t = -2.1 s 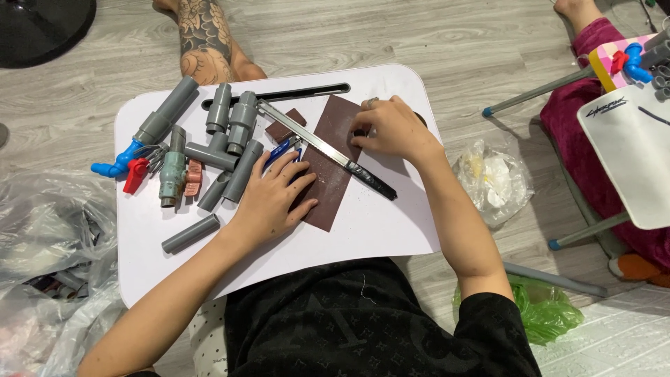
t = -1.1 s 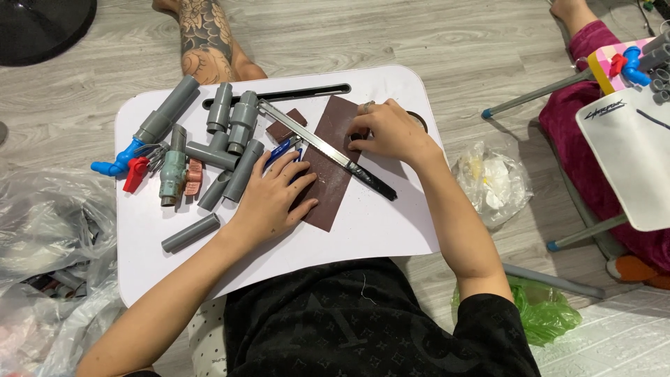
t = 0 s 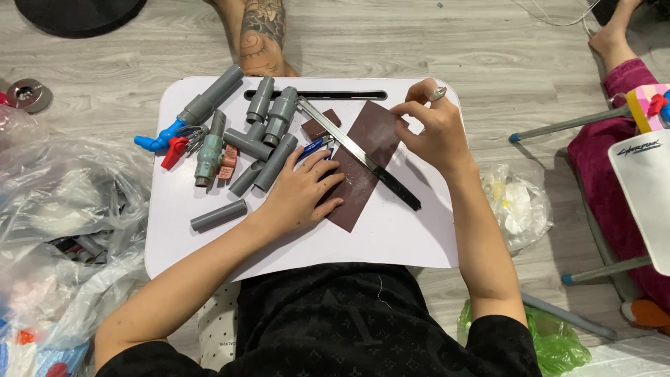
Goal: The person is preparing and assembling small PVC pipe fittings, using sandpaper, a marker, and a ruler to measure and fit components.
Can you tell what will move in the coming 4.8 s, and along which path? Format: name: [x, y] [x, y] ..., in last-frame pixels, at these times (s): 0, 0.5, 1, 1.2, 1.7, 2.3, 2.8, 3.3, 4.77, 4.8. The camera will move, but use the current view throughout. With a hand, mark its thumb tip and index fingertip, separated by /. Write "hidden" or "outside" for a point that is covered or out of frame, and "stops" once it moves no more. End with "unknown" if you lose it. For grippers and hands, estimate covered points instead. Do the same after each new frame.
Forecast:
small gray PVC ring: hidden hidden [390, 111] [379, 115] [369, 120] [356, 126] [370, 136] [376, 135] hidden hidden
left hand: [341, 198]/[343, 176] [340, 198]/[339, 174] [341, 197]/[341, 173] [341, 198]/[341, 172] [346, 197]/[346, 174] [346, 197]/[347, 174] [344, 198]/[345, 175] [342, 198]/[344, 175] [350, 93]/[376, 116] [358, 104]/[374, 120]
right hand: [399, 114]/[394, 110] [397, 112]/[404, 80] [389, 122]/[392, 106] [392, 121]/[390, 103] [380, 126]/[372, 125] [387, 126]/[376, 126] [372, 141]/[363, 130] [373, 138]/[369, 131] [343, 173]/[337, 164] [345, 170]/[340, 164]

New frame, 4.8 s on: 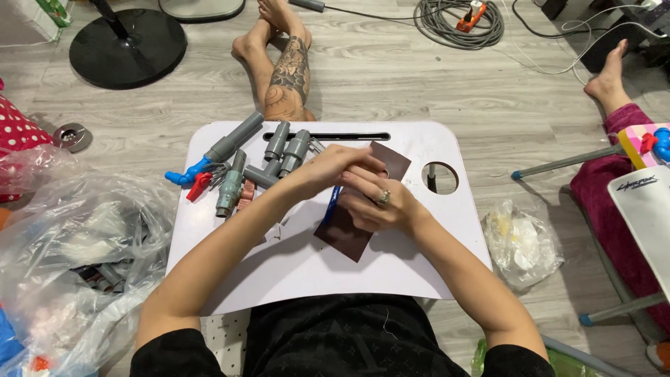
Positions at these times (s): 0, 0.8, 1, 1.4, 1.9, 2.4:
left hand: [363, 143]/[378, 158] [354, 134]/[377, 148] [374, 148]/[400, 174] [364, 128]/[395, 155] [345, 124]/[378, 163] [323, 126]/[353, 168]
right hand: [351, 199]/[347, 194] [339, 206]/[337, 207] [330, 204]/[315, 201] [319, 199]/[297, 198] [329, 207]/[316, 198] [351, 197]/[335, 194]

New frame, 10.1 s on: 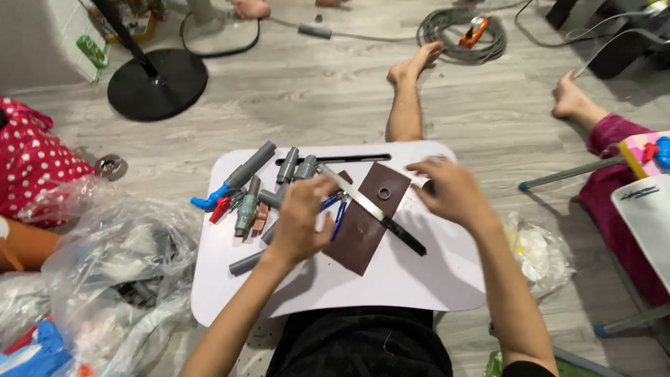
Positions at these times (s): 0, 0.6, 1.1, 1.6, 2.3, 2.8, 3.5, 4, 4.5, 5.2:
small gray PVC ring: [384, 193] [390, 195] [388, 188] [396, 187] [392, 191] [401, 182] [402, 186] [392, 197] stops
left hand: [327, 211]/[332, 180] [356, 211]/[356, 194] [358, 216]/[360, 202] [358, 217]/[360, 204] [359, 217]/[360, 203] [360, 219]/[361, 204] [361, 220]/[364, 206] [361, 219]/[365, 206] [368, 224]/[365, 205] [367, 224]/[364, 204]
right hand: [419, 187]/[411, 169] [385, 200]/[380, 192] [388, 194]/[382, 184] [388, 195]/[387, 183] [389, 196]/[385, 186] [388, 186]/[390, 181] [388, 190]/[391, 185] [385, 198]/[384, 189] [388, 192]/[387, 184] [388, 195]/[389, 187]

